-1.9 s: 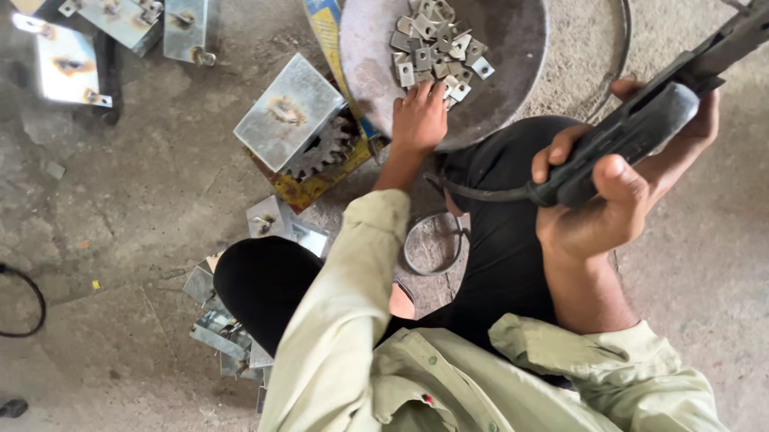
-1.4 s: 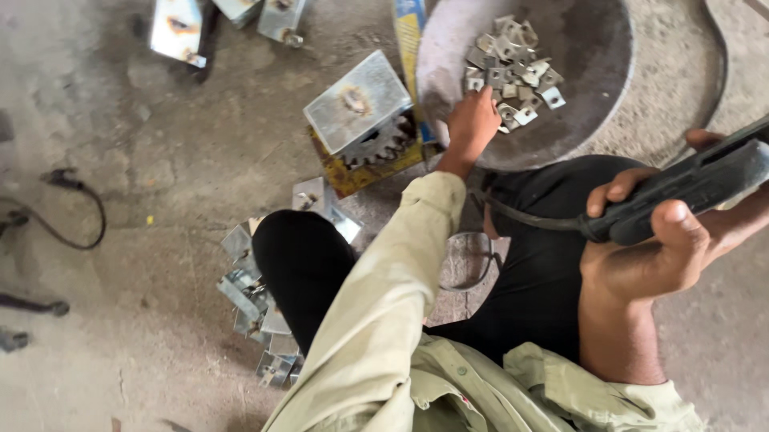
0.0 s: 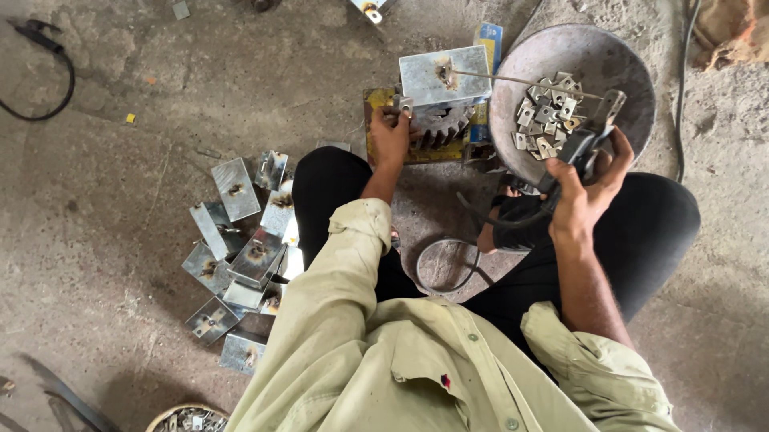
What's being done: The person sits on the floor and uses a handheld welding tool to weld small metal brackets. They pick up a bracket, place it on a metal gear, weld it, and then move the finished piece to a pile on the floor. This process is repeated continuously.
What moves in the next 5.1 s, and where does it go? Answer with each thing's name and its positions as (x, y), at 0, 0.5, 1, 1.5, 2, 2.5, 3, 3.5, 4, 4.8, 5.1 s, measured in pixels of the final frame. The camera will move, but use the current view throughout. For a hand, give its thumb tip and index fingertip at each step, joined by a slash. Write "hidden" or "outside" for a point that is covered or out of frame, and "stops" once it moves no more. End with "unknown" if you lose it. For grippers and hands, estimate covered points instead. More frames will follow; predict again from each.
black welding electrode holder: (582, 146) (590, 149) (558, 203) (539, 187) (536, 187) (537, 188) (558, 185) (557, 185) (554, 183) (553, 185) (548, 187)
left hand: (408, 108)/(400, 108) (411, 108)/(414, 115) (414, 110)/(414, 117) (415, 111)/(411, 115) (414, 110)/(413, 117) stops
right hand: (552, 165)/(612, 129) (570, 158)/(613, 126) (523, 212)/(602, 188) (500, 210)/(570, 173) (501, 210)/(566, 172) (501, 208)/(564, 171) (535, 201)/(578, 169) (533, 201)/(579, 170) (534, 202)/(578, 169) (533, 202)/(576, 168) (522, 205)/(575, 169)

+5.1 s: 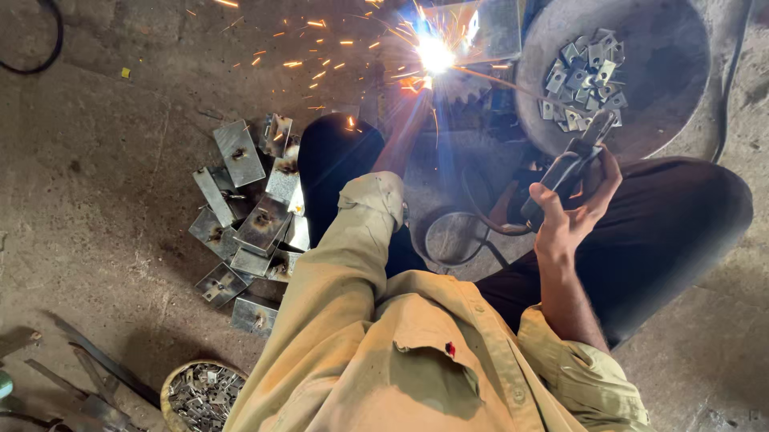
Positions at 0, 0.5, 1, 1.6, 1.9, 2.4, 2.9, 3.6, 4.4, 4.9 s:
black welding electrode holder: (566, 169) (587, 169) (621, 180) (634, 171) (631, 177) (557, 172) (534, 171) (533, 166) (535, 167) (575, 160)
galvanized metal box: (470, 32) (470, 32) (470, 36) (448, 68) (451, 52) (418, 22) stops
small metal bracket with hole: hidden (430, 78) (433, 79) (472, 113) (462, 100) (464, 49) (463, 54) hidden hidden hidden
left hand: (426, 84)/(423, 89) (426, 82)/(422, 87) (413, 18)/(398, 8) (411, 88)/(418, 88) (425, 83)/(421, 71) (403, 64)/(401, 56) (409, 64)/(408, 56) (411, 67)/(408, 56) (415, 64)/(412, 53) (413, 59)/(414, 56)
right hand: (536, 189)/(597, 151) (551, 187)/(624, 155) (581, 191)/(662, 169) (594, 181)/(632, 167) (591, 188)/(675, 170) (512, 190)/(522, 198) (501, 187)/(500, 190) (500, 188)/(558, 145) (500, 187)/(566, 137) (524, 179)/(612, 135)

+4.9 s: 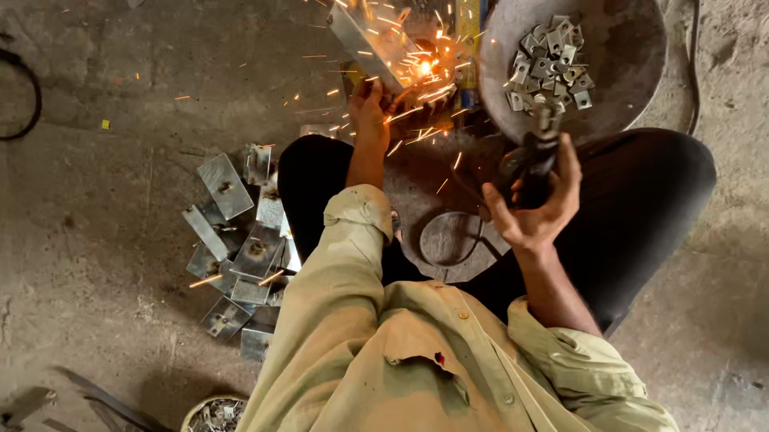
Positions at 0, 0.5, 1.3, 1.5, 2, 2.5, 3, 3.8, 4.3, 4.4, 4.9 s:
black welding electrode holder: (535, 162) (530, 167) (763, 179) outside (758, 171) (604, 167) (515, 184) (506, 182) stops
galvanized metal box: (375, 43) (374, 45) (439, 51) stops
small metal bracket with hole: hidden (430, 58) (478, 9) stops
small metal bracket with hole: hidden hidden hidden hidden (528, 91) (391, 92) (400, 84) stops
left hand: (378, 78)/(379, 75) (376, 85)/(373, 78) (515, 96)/(507, 97) (536, 99)/(534, 83) (529, 98)/(524, 89) (383, 96)/(375, 90) (398, 87)/(395, 94) (395, 89)/(390, 93) stops
right hand: (491, 187)/(564, 135) (488, 183)/(511, 176) (730, 186)/outside (734, 169)/outside (717, 178)/outside (559, 177)/(660, 153) (476, 206)/(552, 168) (472, 203)/(536, 159) (471, 204)/(533, 158) stops

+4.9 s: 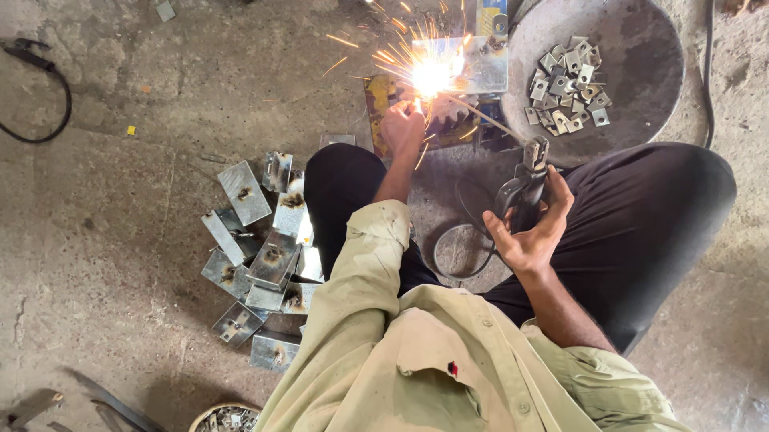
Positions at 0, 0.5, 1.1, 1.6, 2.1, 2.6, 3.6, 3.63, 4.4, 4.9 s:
black welding electrode holder: (525, 192) (518, 192) (510, 191) (612, 180) (607, 180) (606, 186) (537, 179) (536, 179) (530, 173) (534, 173)
galvanized metal box: (460, 66) (460, 66) (460, 66) (460, 66) (465, 69) (446, 78) (415, 53) (415, 52) (424, 48) (414, 50)
small metal bracket with hole: (500, 26) (500, 26) (500, 26) (500, 26) (489, 16) (439, 30) (374, 17) (374, 17) (382, 15) (387, 29)
small metal bracket with hole: (422, 98) hidden hidden (423, 107) (439, 118) (461, 121) (465, 71) (465, 72) hidden hidden
left hand: (414, 103)/(407, 102) (414, 104)/(400, 101) (414, 101)/(403, 101) (412, 101)/(406, 105) (421, 31)/(416, 57) (396, 98)/(415, 93) (408, 89)/(408, 81) (409, 89)/(408, 81) (417, 94)/(418, 84) (414, 92)/(412, 87)
right hand: (489, 214)/(553, 170) (485, 216)/(545, 170) (479, 214)/(536, 167) (569, 190)/(657, 166) (588, 190)/(640, 156) (574, 189)/(636, 163) (505, 204)/(564, 155) (505, 204)/(564, 154) (505, 200)/(558, 144) (507, 199)/(563, 143)

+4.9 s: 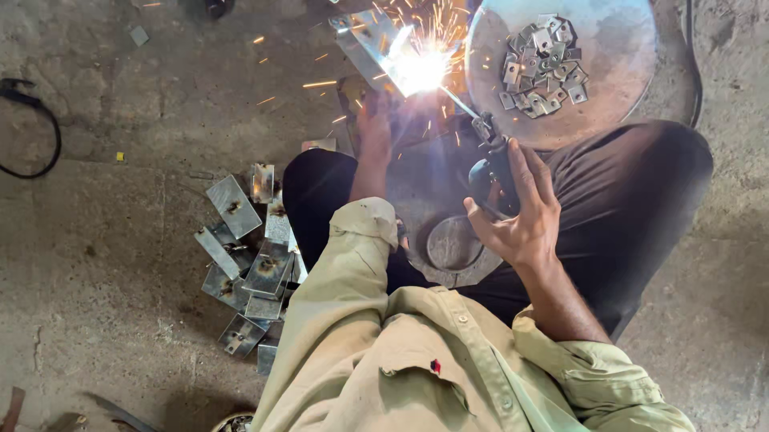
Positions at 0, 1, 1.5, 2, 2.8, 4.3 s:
black welding electrode holder: (494, 172) (545, 169) (541, 187) (525, 191) (529, 172) outside
galvanized metal box: (380, 52) (386, 61) outside hidden hidden hidden
galvanized metal box: (262, 184) (262, 184) (262, 184) (262, 184) (263, 192) (408, 55)
small metal bracket with hole: (346, 34) (359, 60) hidden hidden hidden hidden
left hand: (384, 95)/(382, 89) (399, 100)/(394, 89) outside (279, 273)/(266, 267) (284, 197)/(280, 194) (480, 76)/(485, 70)
right hand: (473, 200)/(517, 139) (499, 188)/(583, 145) (501, 204)/(580, 160) (489, 216)/(557, 167) (494, 191)/(563, 143) (720, 166)/outside

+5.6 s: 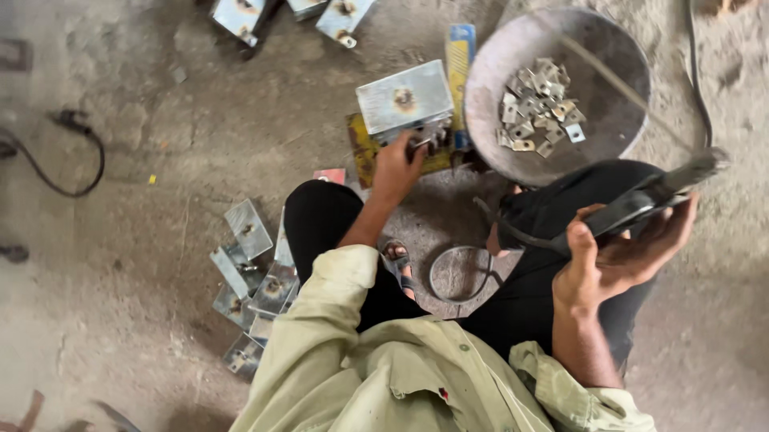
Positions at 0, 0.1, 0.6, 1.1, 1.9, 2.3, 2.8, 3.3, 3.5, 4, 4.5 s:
black welding electrode holder: (631, 205) (574, 205) (488, 198) (466, 186) (463, 201) (461, 201) (463, 194) (483, 192) (486, 190) (471, 188) (481, 187)
small metal bracket with hole: (418, 140) (382, 150) (373, 130) stops
left hand: (424, 145)/(416, 137) (387, 152)/(381, 146) (376, 139)/(374, 135) (370, 138)/(371, 140) (370, 137)/(369, 137) (372, 138)/(371, 138) (375, 140)/(369, 142) (374, 141)/(375, 141) (378, 140)/(377, 142) (370, 141)/(376, 142) (374, 135)/(374, 137)
right hand: (582, 219)/(687, 203) (534, 221)/(627, 196) (453, 219)/(518, 184) (429, 204)/(494, 163) (434, 224)/(485, 176) (433, 222)/(481, 174) (431, 217)/(481, 171) (463, 205)/(505, 166) (469, 202)/(506, 167) (446, 209)/(487, 164) (451, 207)/(513, 164)

